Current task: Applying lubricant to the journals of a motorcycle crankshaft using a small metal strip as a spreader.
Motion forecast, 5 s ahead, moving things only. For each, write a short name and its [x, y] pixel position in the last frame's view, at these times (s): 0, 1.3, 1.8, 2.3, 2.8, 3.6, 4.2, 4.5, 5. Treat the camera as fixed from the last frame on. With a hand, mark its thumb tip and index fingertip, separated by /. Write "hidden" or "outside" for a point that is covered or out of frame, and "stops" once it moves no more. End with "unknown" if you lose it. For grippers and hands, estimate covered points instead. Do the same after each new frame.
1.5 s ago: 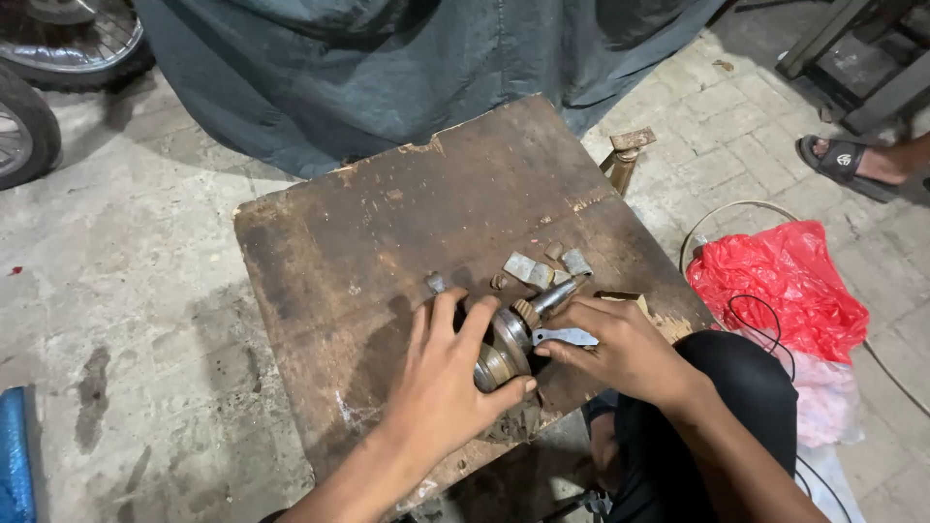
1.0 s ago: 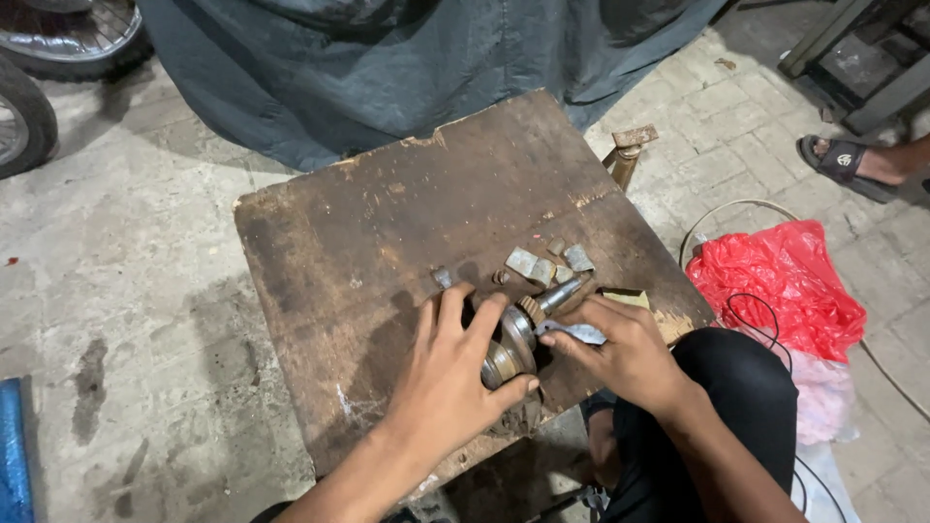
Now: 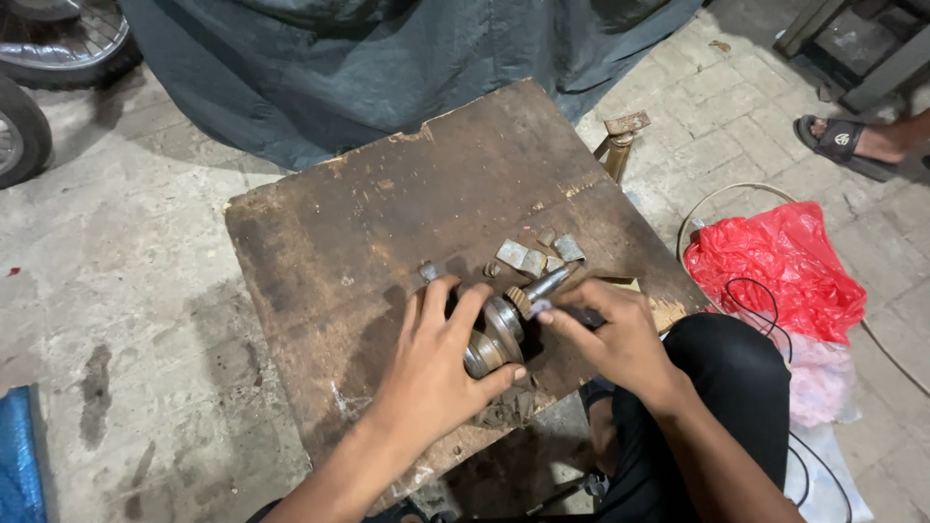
small flat metal strip: [564, 312] [609, 270] [609, 270] [609, 270] [609, 270] [602, 270] [613, 234] [630, 208] [605, 283]

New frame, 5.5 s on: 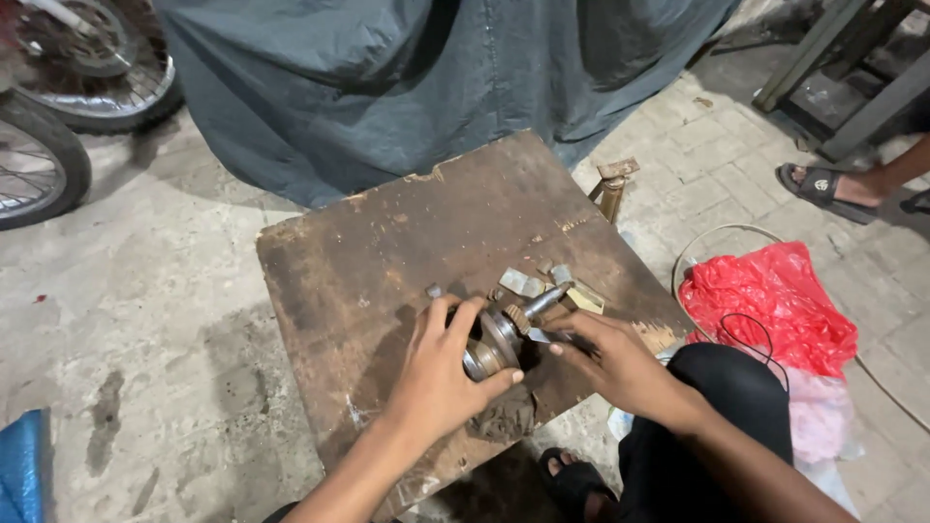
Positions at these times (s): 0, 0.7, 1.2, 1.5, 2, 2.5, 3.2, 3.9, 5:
left hand: [518, 377]/[484, 299] [523, 383]/[492, 306] [522, 385]/[494, 308] [523, 386]/[495, 310] [523, 388]/[496, 310] [523, 387]/[498, 311] stops

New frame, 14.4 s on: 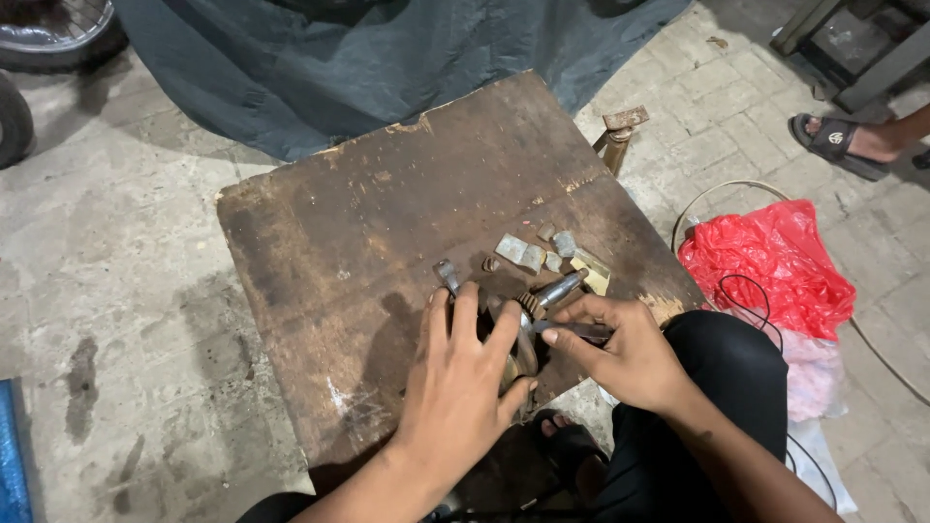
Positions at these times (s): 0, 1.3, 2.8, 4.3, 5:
motorcycle crankshaft: [520, 325] [520, 326] [518, 325] [510, 322] [492, 309]
small flat metal strip: [571, 330] [565, 337] [563, 334] [567, 328] [546, 307]
left hand: [523, 386]/[512, 306] [521, 387]/[511, 307] [527, 385]/[513, 309] [518, 384]/[508, 308] [505, 366]/[476, 288]
right hand: [554, 340]/[555, 332] [554, 349]/[560, 336] [564, 349]/[559, 323] [569, 347]/[562, 325] [555, 317]/[553, 298]

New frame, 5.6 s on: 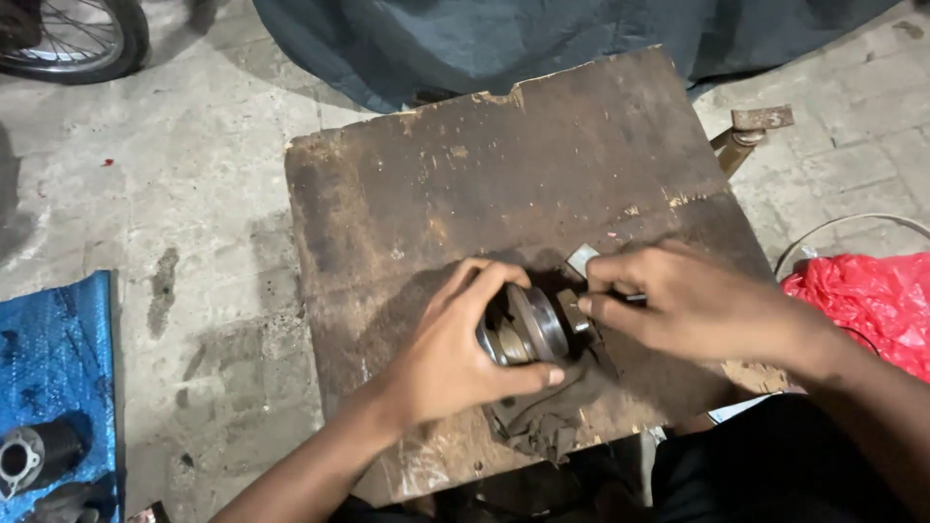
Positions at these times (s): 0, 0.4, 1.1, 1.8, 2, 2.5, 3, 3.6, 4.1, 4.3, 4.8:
motorcycle crankshaft: [539, 323] [547, 329] [554, 346] [576, 364] stops
small flat metal strip: [618, 299] [610, 300] [651, 324] [655, 395] [645, 397] [636, 393] [637, 392] [639, 390] [658, 374] [685, 369] [640, 391]
left hand: [559, 383]/[528, 283] [556, 381]/[534, 288] [567, 412]/[542, 302] [563, 432]/[570, 343] [562, 433]/[573, 345] [565, 432]/[574, 348] stops
right hand: [601, 304]/[612, 322] [598, 306]/[613, 326] [627, 342]/[635, 348] [645, 407]/[641, 389] [628, 405]/[630, 389] [617, 399]/[616, 382] [620, 399]/[614, 382] [629, 400]/[617, 381] [648, 377]/[636, 364] [659, 379]/[647, 363] [623, 402]/[623, 388]

